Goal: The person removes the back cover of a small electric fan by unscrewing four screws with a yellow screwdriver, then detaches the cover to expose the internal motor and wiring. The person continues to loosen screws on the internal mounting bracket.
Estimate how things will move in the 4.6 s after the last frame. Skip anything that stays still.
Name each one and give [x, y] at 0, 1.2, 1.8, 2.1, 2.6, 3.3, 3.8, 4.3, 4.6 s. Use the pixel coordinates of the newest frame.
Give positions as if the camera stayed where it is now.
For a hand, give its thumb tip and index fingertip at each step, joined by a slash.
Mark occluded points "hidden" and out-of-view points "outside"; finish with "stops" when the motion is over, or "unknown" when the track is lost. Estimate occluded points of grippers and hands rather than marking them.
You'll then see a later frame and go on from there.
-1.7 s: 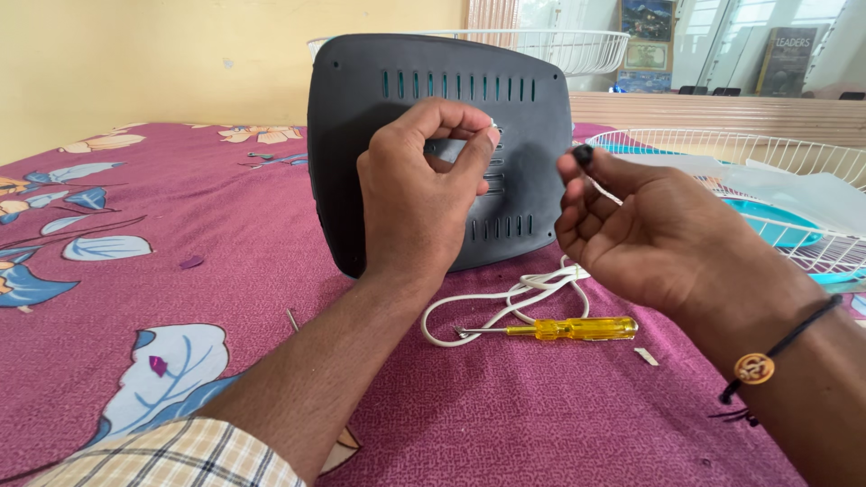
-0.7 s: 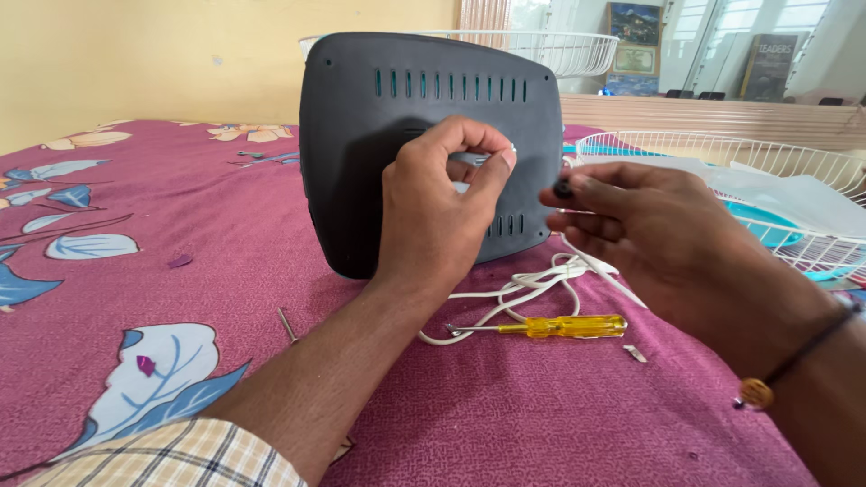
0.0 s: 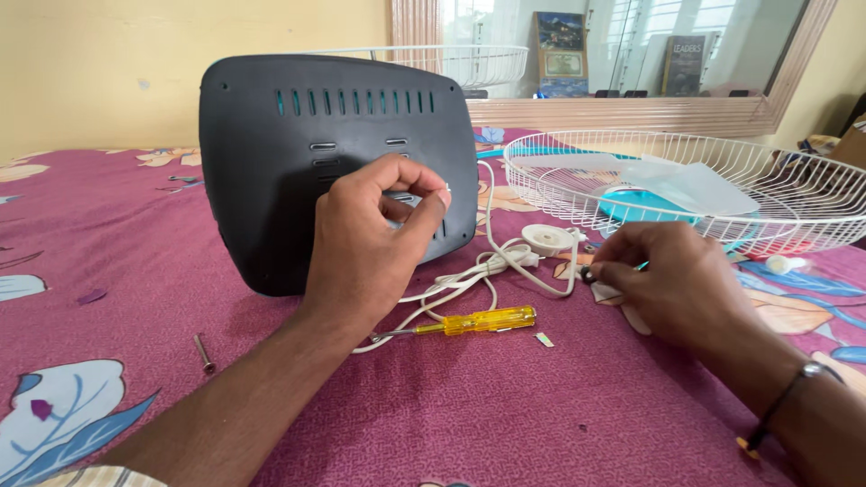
black vented plastic cover: [341, 172] [341, 172] [341, 172] [341, 172] [341, 172] [341, 172] [360, 171] stops
small silver screw: [447, 188] [474, 214] [603, 247] [596, 275] hidden hidden hidden hidden hidden
left hand: [444, 198]/[441, 195] [465, 223]/[463, 213] [464, 235]/[464, 230] [451, 239]/[459, 227] [440, 231]/[447, 218] [220, 109]/[190, 62] [244, 125]/[192, 103] [237, 140]/[201, 127] [223, 136]/[199, 136]
right hand: [598, 269]/[604, 271] [491, 216]/[474, 221] [605, 253]/[606, 248] [604, 279]/[608, 276] [607, 260]/[603, 261] [507, 259]/[499, 254] [460, 197]/[466, 173] [470, 201]/[466, 192] [465, 208]/[468, 198]

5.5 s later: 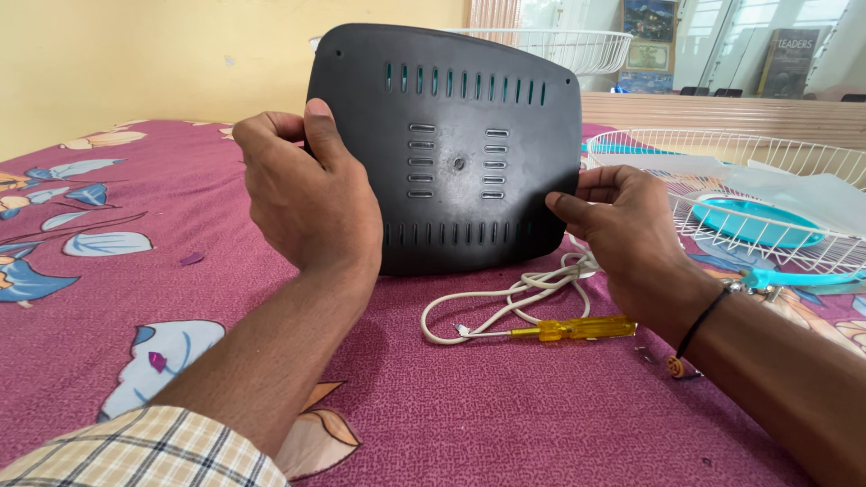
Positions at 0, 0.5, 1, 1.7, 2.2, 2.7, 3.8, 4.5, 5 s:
black vented plastic cover: [451, 156] [462, 147] [490, 137] [524, 138] [429, 208] [489, 195] outside [862, 165] [816, 147]
left hand: [316, 104]/[302, 130] [330, 100]/[316, 122] [349, 78]/[336, 93] [416, 74]/[424, 89] [252, 122]/[296, 150] [242, 63]/[236, 45] [629, 120]/[627, 118] [619, 144]/[618, 136] [614, 153]/[613, 145]
right hand: [550, 200]/[563, 193] [558, 187]/[568, 197] [602, 166]/[583, 183] [669, 143]/[631, 146] [577, 137]/[533, 174] [663, 162]/[610, 180] outside outside/[857, 185] [861, 142]/[817, 179]

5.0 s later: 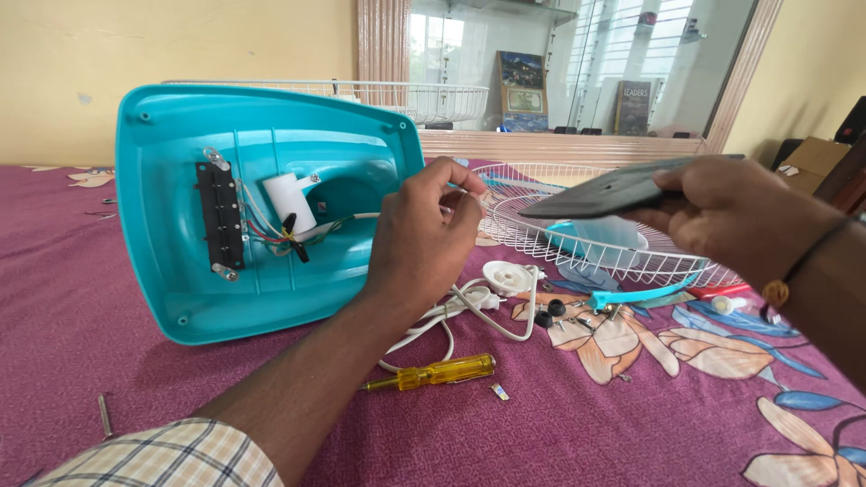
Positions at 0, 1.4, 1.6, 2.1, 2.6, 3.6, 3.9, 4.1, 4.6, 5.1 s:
black vented plastic cover: [622, 191] [576, 229] stops
yellow screwdriver: [433, 373] [433, 373] [433, 373] [433, 373] [422, 377] [365, 161] [317, 205] [352, 206] [345, 195] [284, 164]
teal table fan body: [264, 210] [264, 210] [264, 210] [264, 210] [264, 210] [256, 225] [250, 220] [272, 216] [277, 211] [258, 217]
left hand: [476, 198]/[477, 191] [443, 190]/[443, 179] [427, 179]/[427, 168] [252, 136]/[253, 118] [186, 161]/[116, 115] [241, 186]/[140, 129] [240, 188]/[160, 140] [249, 185]/[168, 135] [270, 187]/[234, 148] [264, 191]/[223, 150]
right hand: [665, 181]/[643, 210] [655, 182]/[671, 204] [644, 170]/[644, 173] [433, 314]/[422, 305] [418, 397]/[414, 379] [363, 182]/[373, 162] [316, 229]/[324, 206] [352, 224]/[354, 207] [358, 203]/[348, 202] [301, 155]/[303, 182]

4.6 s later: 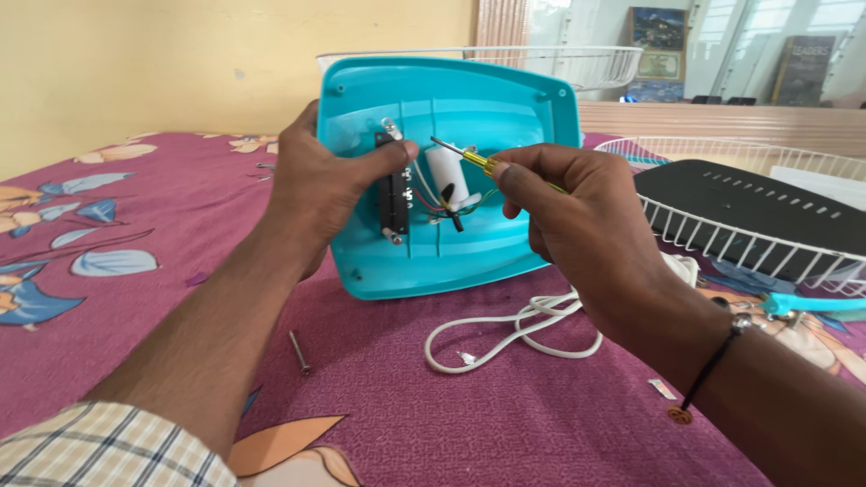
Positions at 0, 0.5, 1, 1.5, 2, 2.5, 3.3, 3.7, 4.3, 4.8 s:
yellow screwdriver: [494, 166] [448, 132] [443, 158] [447, 169] [450, 172] [450, 147] [443, 134] [452, 146] [439, 135] [431, 128]
right hand: [505, 175]/[489, 175] [458, 124]/[453, 152] [452, 160]/[463, 197] [453, 163]/[470, 203] [457, 167]/[463, 192] [450, 142]/[439, 152] [468, 148]/[435, 131] [451, 161]/[429, 143] [444, 123]/[448, 130] [435, 127]/[436, 121]

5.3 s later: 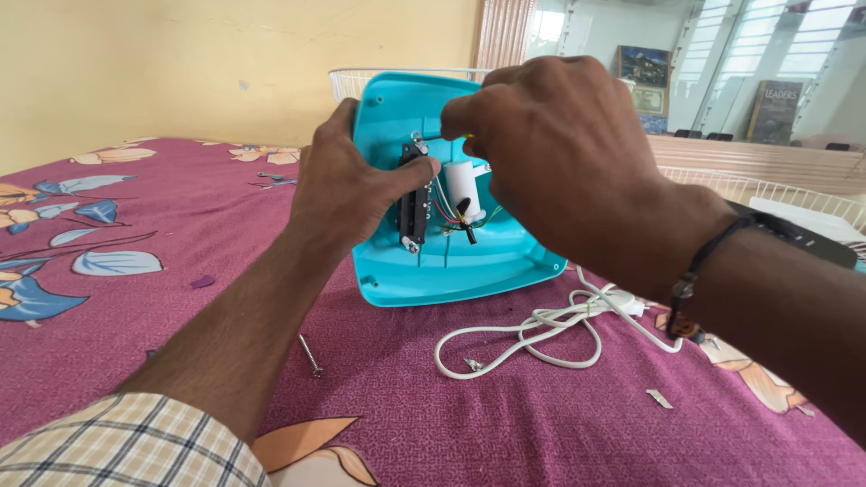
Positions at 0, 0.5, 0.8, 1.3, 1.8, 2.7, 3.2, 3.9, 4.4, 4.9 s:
yellow screwdriver: [463, 137] [455, 145] [477, 166] [453, 137] [428, 140] [501, 153] [483, 174] [479, 184] [463, 159] [475, 154]
left hand: [436, 171]/[396, 125] [433, 167]/[387, 120] [427, 167]/[389, 120] [433, 169]/[393, 123] [432, 169]/[390, 120] [426, 153]/[391, 116] [425, 154]/[393, 122] [436, 155]/[395, 123] stops
right hand: [499, 148]/[458, 131] [466, 146]/[450, 145] [477, 146]/[479, 165] [462, 130]/[457, 131] [495, 158]/[446, 139] [513, 140]/[504, 168] [498, 163]/[503, 188] [502, 177]/[508, 197] [483, 161]/[496, 166] [487, 144]/[471, 173]

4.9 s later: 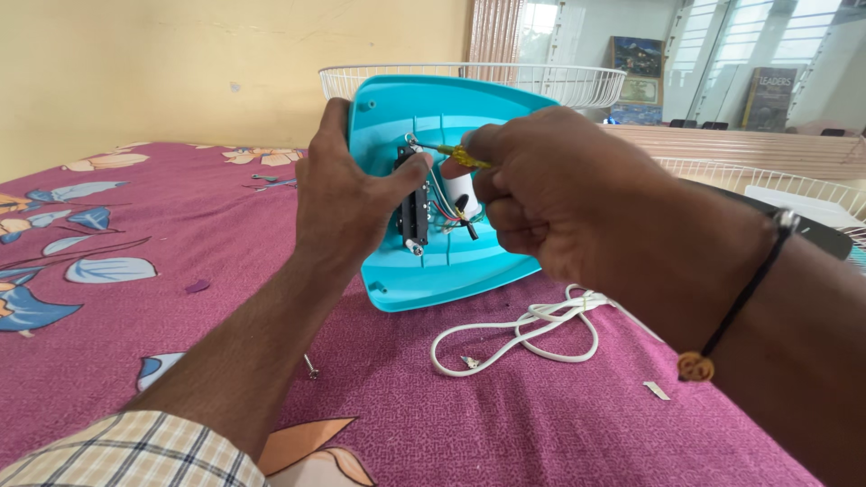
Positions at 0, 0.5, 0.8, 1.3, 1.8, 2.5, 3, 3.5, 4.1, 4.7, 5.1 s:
yellow screwdriver: [464, 157] [450, 157] [450, 162] [461, 140] [498, 164] [472, 180] [464, 159] [472, 128] [515, 144] [472, 185] [465, 189]
right hand: [475, 147]/[461, 176] [465, 159]/[467, 162] [468, 169]/[449, 166] [488, 160]/[479, 149] [486, 185]/[473, 172] [489, 168]/[488, 190] [476, 149]/[469, 158] [472, 145]/[459, 130] [511, 143]/[513, 145] [486, 177]/[456, 198] [485, 180]/[446, 191]

